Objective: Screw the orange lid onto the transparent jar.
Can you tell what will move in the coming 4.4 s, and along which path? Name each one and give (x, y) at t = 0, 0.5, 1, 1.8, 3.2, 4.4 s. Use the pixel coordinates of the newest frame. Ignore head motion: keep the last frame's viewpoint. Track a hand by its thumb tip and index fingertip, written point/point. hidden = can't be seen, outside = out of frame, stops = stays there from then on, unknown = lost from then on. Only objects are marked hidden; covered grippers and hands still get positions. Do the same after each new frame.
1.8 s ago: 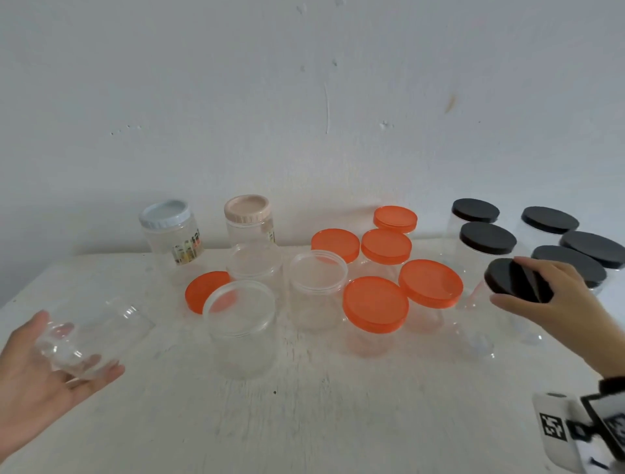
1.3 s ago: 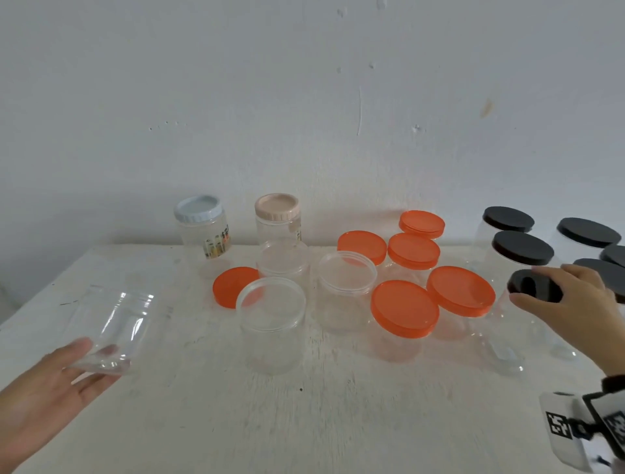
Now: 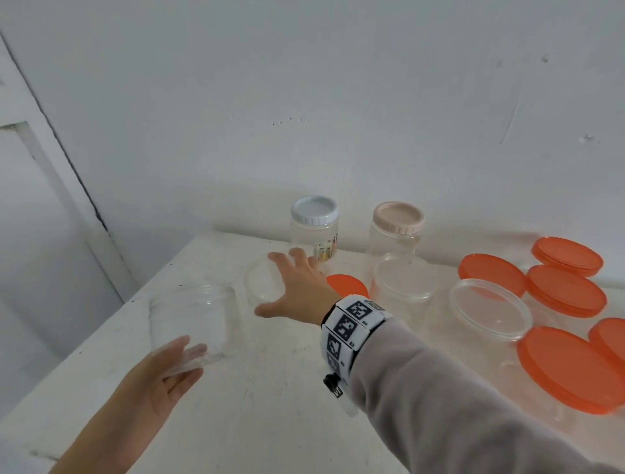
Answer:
short clear screw-top jar: (195, 325) (205, 322) (225, 333) (294, 373) (333, 386) (335, 390)
orange lid: (348, 287) (348, 287) (334, 293) (326, 299) (336, 353) (338, 357)
left hand: (179, 353)/(196, 338) (173, 337)/(205, 335) (200, 357)/(219, 329) (300, 420)/(274, 336) (344, 404)/(315, 331) (349, 409)/(312, 335)
right hand: (254, 310)/(269, 254) (269, 295)/(279, 252) (316, 305)/(343, 280) (303, 300)/(343, 280) (332, 388)/(306, 315) (326, 393)/(296, 320)

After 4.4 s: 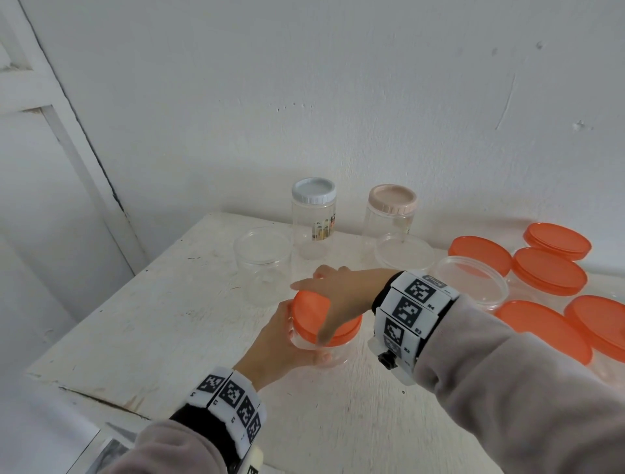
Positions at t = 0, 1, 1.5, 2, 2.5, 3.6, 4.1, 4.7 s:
right hand: (314, 347)/(292, 286) (313, 344)/(287, 292) (309, 342)/(285, 289) (315, 351)/(290, 291) (317, 351)/(290, 289) (312, 345)/(294, 290) (310, 350)/(294, 288) (294, 337)/(305, 282)

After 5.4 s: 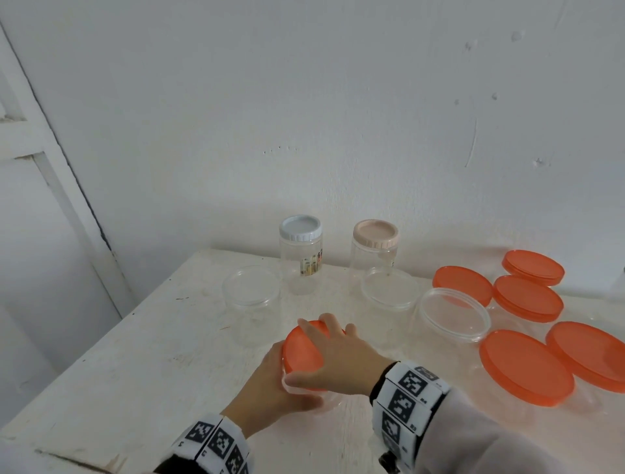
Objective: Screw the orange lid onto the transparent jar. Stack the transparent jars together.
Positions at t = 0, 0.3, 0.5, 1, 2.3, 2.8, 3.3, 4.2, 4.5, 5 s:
short clear screw-top jar: (312, 383) (316, 375) (315, 356) stops
orange lid: (313, 353) (318, 346) (316, 328) stops
clear jar with clear lid: (254, 305) (254, 305) (254, 305) (254, 305) (254, 305) (254, 305) (254, 305) (254, 305) (255, 304) (289, 260)
clear jar with clear lid: (389, 307) (389, 307) (389, 307) (389, 307) (389, 307) (389, 307) (389, 307) (389, 307) (386, 302) (359, 263)
printed jar with pale blue lid: (302, 254) (302, 254) (302, 254) (301, 248) (230, 225) stops
printed jar with pink lid: (374, 254) (374, 254) (372, 252) (373, 255) (273, 226) (269, 230) stops
left hand: (326, 404)/(299, 338) (328, 390)/(305, 327) (326, 361)/(290, 296) (302, 233)/(302, 200) (245, 207)/(215, 192) (245, 206)/(218, 201) (239, 211)/(221, 206) (250, 302)/(250, 254) (263, 313)/(251, 257) (300, 266)/(282, 224)
right hand: (285, 381)/(296, 319) (320, 289)/(322, 261) (354, 244)/(362, 225) (352, 237)/(375, 220) (267, 219)/(267, 199) (263, 219)/(268, 204) (254, 214)/(272, 199) (357, 290)/(354, 252) (368, 308)/(369, 261) (345, 267)/(357, 236)

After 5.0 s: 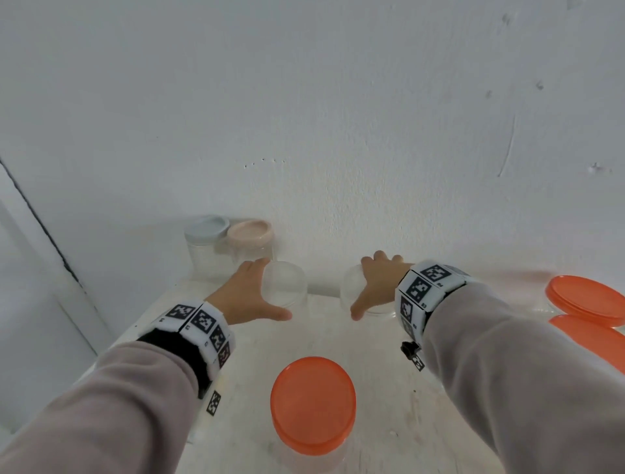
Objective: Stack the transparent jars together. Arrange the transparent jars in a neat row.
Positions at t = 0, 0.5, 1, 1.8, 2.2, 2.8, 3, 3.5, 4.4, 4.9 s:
short clear screw-top jar: (312, 435) (312, 435) (312, 435) (312, 435) (312, 435) (313, 424) (347, 373) (500, 293) (508, 317) (508, 317)
orange lid: (313, 404) (313, 404) (313, 404) (313, 404) (313, 404) (323, 393) (359, 344) (517, 266) (518, 285) (518, 285)
clear jar with clear lid: (280, 301) (304, 276) (306, 274) stops
clear jar with clear lid: (369, 308) (352, 276) (351, 276) (353, 275) stops
clear jar with clear lid: (500, 412) (500, 412) (500, 412) (500, 412) (500, 412) (500, 412) (500, 412) (500, 412) (510, 409) (412, 330)
clear jar with orange lid: outside outside outside outside outside outside outside outside outside (553, 433)
left hand: (293, 314)/(270, 257) (316, 284)/(291, 243) (318, 275)/(292, 248) (322, 270)/(302, 234) (334, 353)/(334, 309) (352, 468)/(334, 349) (395, 412)/(367, 305) (557, 311)/(510, 232) (577, 445)/(471, 312) (446, 350)/(392, 283)
right hand: (352, 315)/(364, 269) (331, 278)/(361, 249) (331, 274)/(366, 247) (334, 265)/(361, 231) (400, 290)/(412, 236) (543, 447)/(562, 364) outside/(577, 387) outside/(592, 390) outside/(587, 393) (531, 446)/(557, 365)

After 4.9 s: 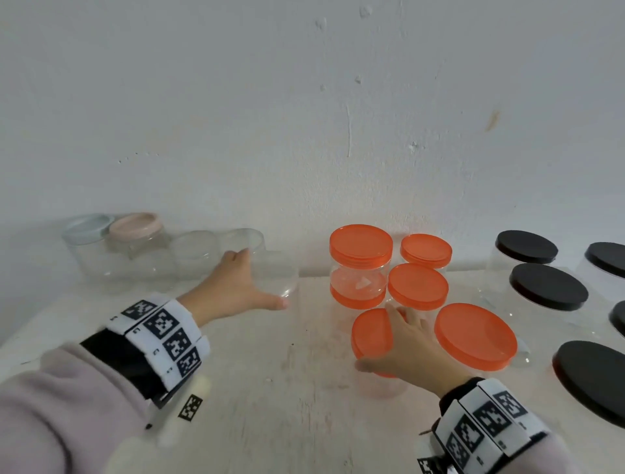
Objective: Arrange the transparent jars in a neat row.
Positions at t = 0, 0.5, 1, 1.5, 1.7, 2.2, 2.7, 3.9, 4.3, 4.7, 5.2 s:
short clear screw-top jar: (359, 272) (359, 272) (359, 272) (359, 272) (359, 272) (361, 266) (323, 264) (301, 269) (295, 270) (292, 269) (291, 261)
orange lid: (360, 244) (360, 244) (360, 244) (360, 244) (360, 244) (363, 239) (323, 237) (299, 241) (293, 242) (290, 241) (289, 234)
clear jar with clear lid: (270, 291) (198, 196) (212, 209) (207, 214) stops
clear jar with orange lid: (357, 303) (357, 303) (357, 303) (357, 303) (353, 296) (359, 291) (323, 293) (303, 298) (297, 299) (295, 299) (294, 290)
clear jar with orange lid: (382, 352) (373, 342) (371, 339) (370, 337) (369, 338) (370, 339) (374, 325) (424, 260) stops
clear jar with orange lid: (471, 350) (471, 350) (471, 350) (471, 350) (471, 350) (471, 350) (471, 350) (466, 347) (434, 348) (350, 309) (344, 289)
left hand: (287, 301)/(256, 255) (218, 198)/(174, 170) (230, 204)/(190, 188) (319, 269)/(297, 217) (354, 300)/(345, 251) (368, 296)/(353, 253) (330, 299)/(324, 261) (312, 302)/(292, 265) (306, 302)/(283, 266) (304, 302)/(280, 265) (307, 287)/(267, 261)
right hand: (351, 361)/(384, 300) (342, 348)/(378, 289) (341, 346)/(378, 287) (340, 346)/(377, 287) (340, 346)/(375, 287) (347, 352)/(378, 286) (349, 332)/(380, 274) (417, 327)/(480, 298) (397, 347)/(436, 303) (323, 318)/(355, 272) (324, 296)/(368, 254)

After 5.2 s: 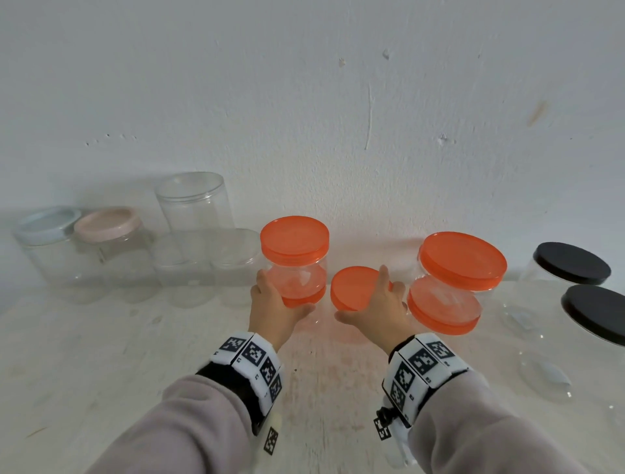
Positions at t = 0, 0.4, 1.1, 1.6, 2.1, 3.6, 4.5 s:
short clear screw-top jar: (296, 271) (292, 254) (291, 246) stops
orange lid: (295, 239) (292, 225) (290, 218) stops
clear jar with orange lid: (298, 304) (293, 287) (293, 276) stops
clear jar with orange lid: (449, 269) (449, 269) (449, 269) hidden hidden (449, 265) (474, 274)
clear jar with orange lid: (440, 323) (440, 323) (440, 323) (440, 323) (440, 322) (400, 271) (400, 271)
clear jar with orange lid: (456, 278) (456, 278) (456, 278) (456, 278) (452, 277) (406, 233) (406, 233)
clear jar with orange lid: (356, 304) (351, 284) (345, 271) stops
left hand: (315, 303)/(267, 269) (311, 284)/(267, 265) (303, 278)/(268, 262) (297, 280)/(268, 261) (323, 285)/(299, 262) (364, 283)/(359, 257) (362, 297)/(356, 256)
right hand: (334, 313)/(385, 264) (333, 290)/(386, 258) (335, 276)/(374, 251) (446, 247)/(509, 210) (424, 324)/(473, 299) (450, 255)/(468, 246) (447, 261)/(515, 263)

